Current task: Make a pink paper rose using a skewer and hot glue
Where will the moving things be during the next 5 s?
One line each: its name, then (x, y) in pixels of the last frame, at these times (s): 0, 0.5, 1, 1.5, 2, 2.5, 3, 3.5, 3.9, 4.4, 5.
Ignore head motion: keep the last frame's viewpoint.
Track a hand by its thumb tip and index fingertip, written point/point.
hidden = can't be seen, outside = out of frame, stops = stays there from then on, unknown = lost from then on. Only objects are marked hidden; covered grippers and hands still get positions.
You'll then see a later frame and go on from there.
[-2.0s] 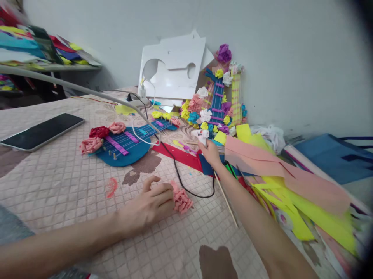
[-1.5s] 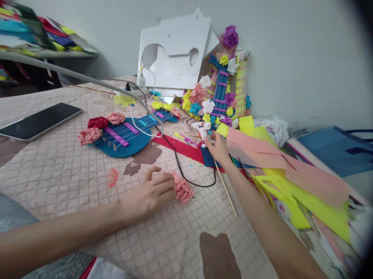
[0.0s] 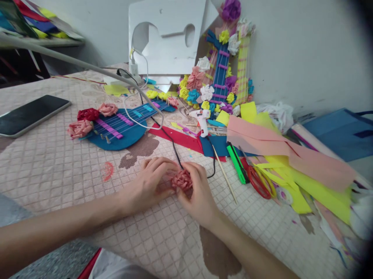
pink paper rose: (182, 181) (183, 180) (184, 180) (182, 179) (181, 178) (184, 177) (190, 151) (201, 146) (199, 145) (200, 148) (201, 152)
left hand: (174, 186)/(178, 173) (174, 184)/(179, 174) (174, 183)/(179, 175) (175, 183)/(180, 171) (173, 183)/(181, 172) (176, 181)/(183, 170) (184, 157)/(186, 143) (199, 150)/(196, 140) (196, 149)/(192, 139) (197, 153)/(194, 143) (198, 156)/(196, 145)
right hand: (181, 187)/(181, 163) (182, 187)/(181, 162) (184, 186)/(183, 163) (191, 179)/(182, 180) (188, 178)/(182, 183) (237, 162)/(238, 163) (289, 162)/(291, 163) (254, 164)/(249, 164) (252, 164)/(246, 162) (243, 169)/(246, 166) (238, 169)/(235, 168)

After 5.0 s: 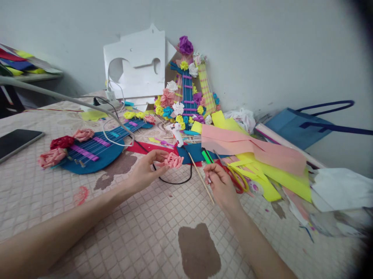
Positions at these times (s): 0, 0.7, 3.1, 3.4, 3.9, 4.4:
pink paper rose: (173, 161) (174, 162) (176, 166) (176, 165) (177, 171) (178, 179)
left hand: (169, 166)/(168, 156) (171, 168)/(170, 157) (168, 171)/(170, 159) (169, 170)/(170, 157) (171, 177)/(173, 164) (172, 184)/(175, 170)
right hand: (207, 171)/(205, 171) (202, 171)/(201, 168) (211, 191)/(204, 184) (215, 194)/(211, 200) (205, 195)/(200, 199) (191, 195)/(192, 175)

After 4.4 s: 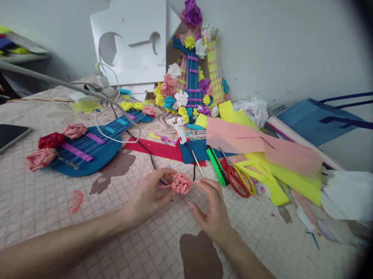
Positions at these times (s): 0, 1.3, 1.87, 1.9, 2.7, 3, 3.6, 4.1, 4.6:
pink paper rose: (181, 184) (178, 196) (179, 201) (179, 201) (178, 202) (178, 204) (178, 204) (178, 204) (178, 198)
wooden skewer: (199, 168) (199, 168) (203, 175) (203, 175) (196, 177) (190, 167) (200, 188) (187, 223) (193, 205)
left hand: (173, 190)/(177, 174) (169, 189)/(173, 186) (167, 190)/(168, 191) (168, 190)/(168, 191) (166, 206)/(166, 204) (170, 212)/(169, 208) (165, 196)/(163, 198) (175, 207)/(189, 194) (174, 206)/(182, 185)
right hand: (194, 202)/(197, 181) (184, 204)/(179, 188) (206, 184)/(202, 175) (207, 183)/(203, 175) (195, 187)/(192, 182) (189, 172)/(189, 175) (202, 194)/(198, 194) (188, 228)/(188, 228) (198, 209)/(193, 208)

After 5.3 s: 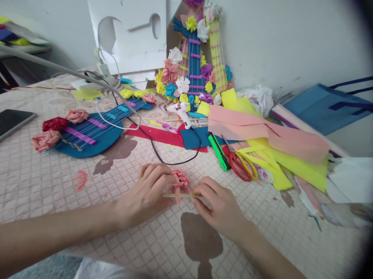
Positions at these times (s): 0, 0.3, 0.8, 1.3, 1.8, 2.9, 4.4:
wooden skewer: (192, 196) (182, 202) (180, 200) (180, 202) (180, 207) stops
left hand: (172, 195)/(177, 184) (175, 198)/(178, 181) (177, 190)/(178, 184) (178, 196)/(179, 186) (177, 196)/(178, 198) (176, 198)/(179, 199) (179, 199)/(180, 196)
right hand: (195, 197)/(193, 198) (186, 205)/(182, 201) (184, 202)/(182, 203) (187, 202)/(181, 202) (186, 203)/(182, 208) (187, 201)/(183, 207) (187, 203)/(182, 205)

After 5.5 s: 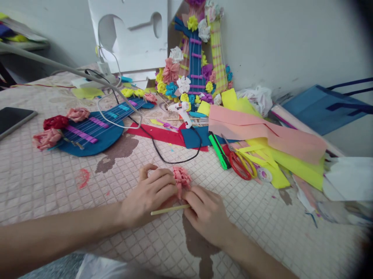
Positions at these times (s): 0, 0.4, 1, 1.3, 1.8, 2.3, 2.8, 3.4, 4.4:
pink paper rose: (181, 177) (180, 178) (180, 178) (180, 179) (180, 179) (180, 179) (177, 181) (177, 182) (171, 187)
wooden skewer: (183, 207) (183, 205) (184, 197) (182, 196) (183, 198) (184, 200) (180, 201) (178, 200) (176, 203)
left hand: (177, 195)/(178, 196) (175, 194)/(177, 198) (175, 196)/(177, 196) (176, 195)/(176, 197) (177, 197)/(178, 196) (177, 198)/(179, 198) (178, 199)/(178, 201) (173, 200)/(178, 202) (168, 200)/(173, 201)
right hand: (190, 201)/(183, 203) (187, 201)/(184, 204) (187, 199)/(184, 198) (187, 199)/(183, 197) (186, 201)/(184, 201) (185, 202)/(185, 205) (183, 202)/(182, 204) (181, 203)/(179, 203) (179, 205)/(174, 204)

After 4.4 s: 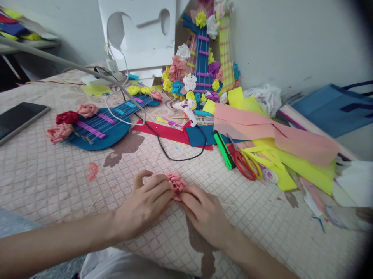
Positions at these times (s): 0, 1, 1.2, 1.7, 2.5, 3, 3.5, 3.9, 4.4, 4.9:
pink paper rose: (175, 184) (176, 183) (175, 183) (172, 186) (168, 191) (167, 193) (162, 189) (160, 188) (156, 179) (151, 173)
wooden skewer: (180, 199) (177, 197) (177, 199) (177, 203) (217, 206) (220, 207) (179, 203) (177, 203) (222, 169) (226, 176)
left hand: (172, 195)/(177, 196) (171, 192)/(175, 194) (172, 202)/(177, 199) (170, 204)/(174, 202) (164, 205)/(170, 204) (166, 204)/(169, 204) (159, 201)/(163, 199) (154, 198)/(159, 197) (147, 184)/(153, 186) (142, 179)/(148, 180)
right hand: (183, 201)/(178, 200) (183, 200)/(178, 198) (183, 202)/(177, 197) (182, 205)/(175, 201) (178, 208)/(171, 204) (179, 208)/(172, 206) (183, 205)/(182, 208) (185, 207)/(182, 210) (224, 172)/(223, 173) (208, 143)/(211, 142)

